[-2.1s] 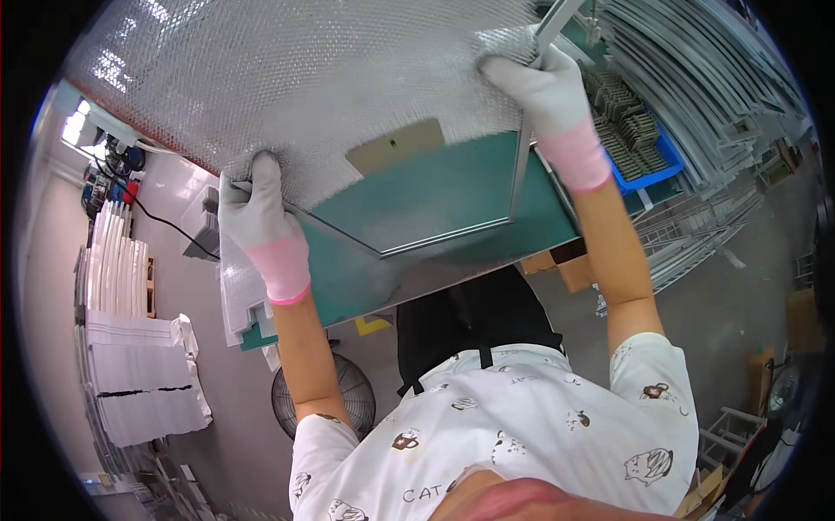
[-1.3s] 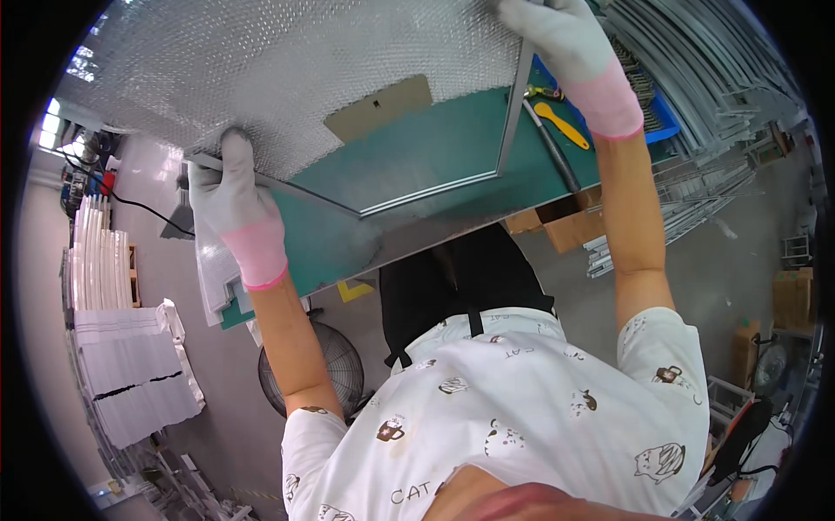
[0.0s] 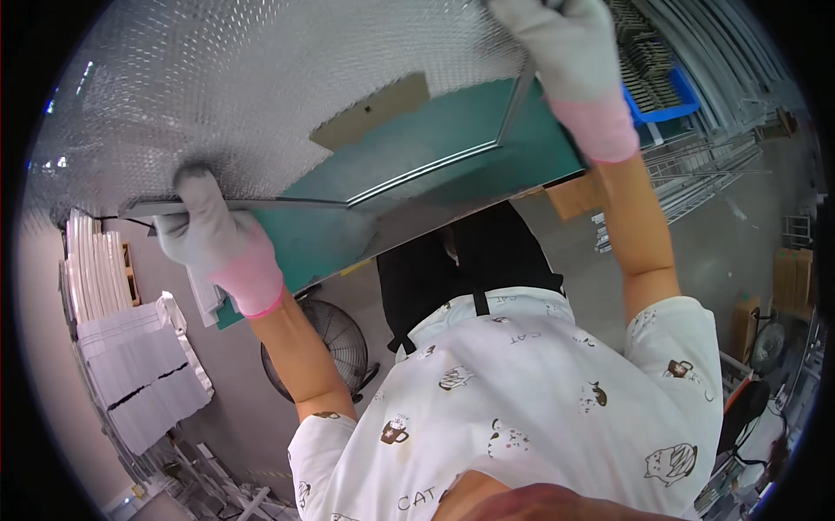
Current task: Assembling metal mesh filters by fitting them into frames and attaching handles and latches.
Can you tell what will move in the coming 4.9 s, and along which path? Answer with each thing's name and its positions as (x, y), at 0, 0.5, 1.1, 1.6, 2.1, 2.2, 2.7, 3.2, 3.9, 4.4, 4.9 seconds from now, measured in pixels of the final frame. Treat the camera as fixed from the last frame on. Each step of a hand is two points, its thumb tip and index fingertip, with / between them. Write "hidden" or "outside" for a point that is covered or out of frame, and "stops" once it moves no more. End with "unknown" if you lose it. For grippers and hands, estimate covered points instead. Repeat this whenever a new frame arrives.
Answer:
silver metal mesh sheet with latch plate: (274, 78) (267, 14) (263, 37) (301, 68) (318, 30) (290, 15) (276, 1) (278, 21) (360, 139) (375, 131) (383, 117)
aluminum filter frame: (425, 169) (436, 179) (387, 216) (416, 192) (450, 185) (429, 193) (441, 192) (440, 208) (418, 196) (425, 191) (427, 186)
yellow scraper: hidden (557, 79) (289, 86) (218, 138) (356, 189) (399, 174) (568, 17) hidden hidden (563, 79) (563, 79)
left hand: (173, 171)/(177, 162) (216, 126)/(220, 135) (135, 168)/(176, 161) (136, 175)/(179, 177) (158, 134)/(187, 144) (146, 154)/(179, 143) (152, 125)/(169, 110) (161, 134)/(156, 122) (294, 204)/(276, 208) (313, 211)/(309, 207) (314, 206)/(306, 180)
right hand: outside (571, 84)/(569, 74) (315, 121)/(318, 89) (243, 169)/(249, 154) (372, 205)/(384, 196) (417, 194)/(427, 187) (568, 30)/(579, 30) outside (493, 110)/(496, 91) (489, 137)/(487, 113) (490, 123)/(487, 103)

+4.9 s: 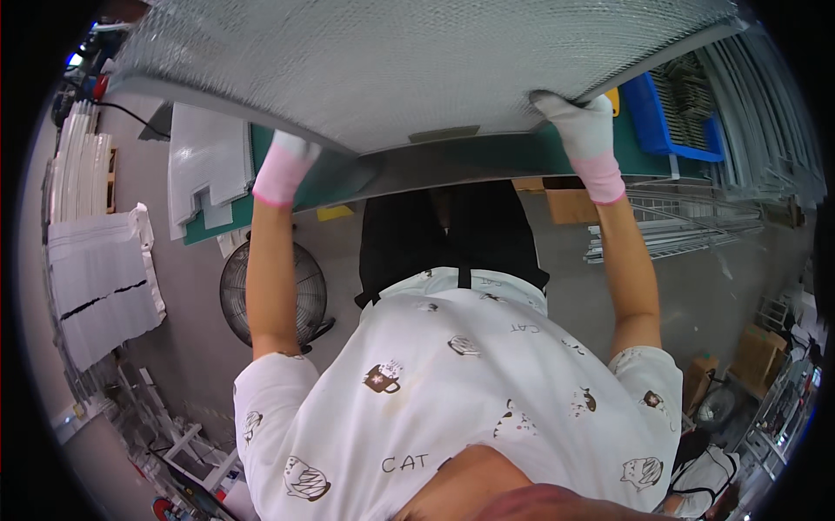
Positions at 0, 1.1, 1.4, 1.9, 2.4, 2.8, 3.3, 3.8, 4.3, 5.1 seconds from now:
silver metal mesh sheet with latch plate: (424, 59) (491, 266) (442, 82) (400, 70) (395, 56) outside outside outside (373, 12) (383, 24)
aluminum filter frame: (446, 139) (451, 138) (444, 138) (443, 136) (445, 116) (460, 135) (451, 134) (413, 140) (400, 141) (400, 145)
left hand: (320, 132)/(320, 102) (374, 168)/(403, 150) (378, 162)/(380, 146) (283, 104)/(293, 82) (201, 78)/(198, 51) (234, 10)/outside unknown
right hand: (530, 98)/(532, 79) (504, 150)/(506, 131) (508, 138)/(513, 117) unknown

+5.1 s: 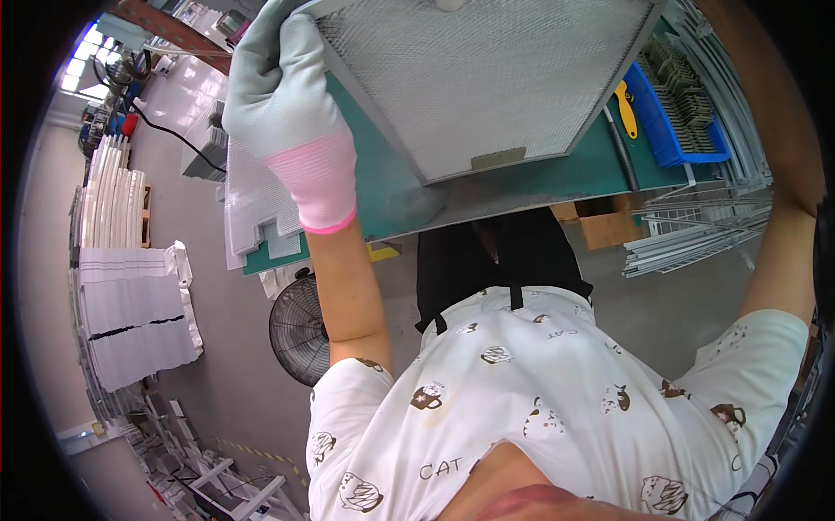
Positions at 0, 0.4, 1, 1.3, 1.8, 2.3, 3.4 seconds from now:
silver metal mesh sheet with latch plate: (483, 78) (486, 74) (484, 84) (480, 92) (458, 77) (391, 82) (367, 64)
aluminum filter frame: (498, 168) (494, 170) (501, 164) (498, 173) (282, 63) (322, 114) (305, 102)
hammer with black grip: (618, 143) (618, 143) (618, 143) (618, 143) (618, 143) (611, 115) (647, 48)
left hand: (296, 19)/outside (345, 16)/outside (322, 28)/(320, 12) (339, 43)/(355, 11) outside (519, 57)/(476, 19) (499, 23)/(451, 2)
right hand: outside outside outside (476, 1)/outside (502, 39)/(496, 6) (620, 135)/(624, 110) (616, 70)/(605, 44)

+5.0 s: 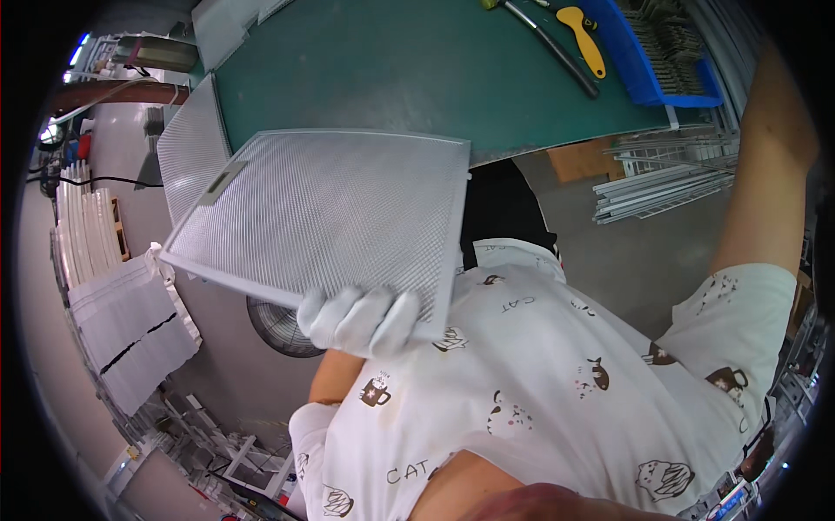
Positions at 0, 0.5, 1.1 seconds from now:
silver metal mesh sheet with latch plate: (333, 215) (244, 108) (242, 107)
aluminum filter frame: (211, 182) (176, 156) (177, 144)
left hand: (447, 282)/(404, 292) (490, 60)/(472, 24) (483, 66)/(465, 58)

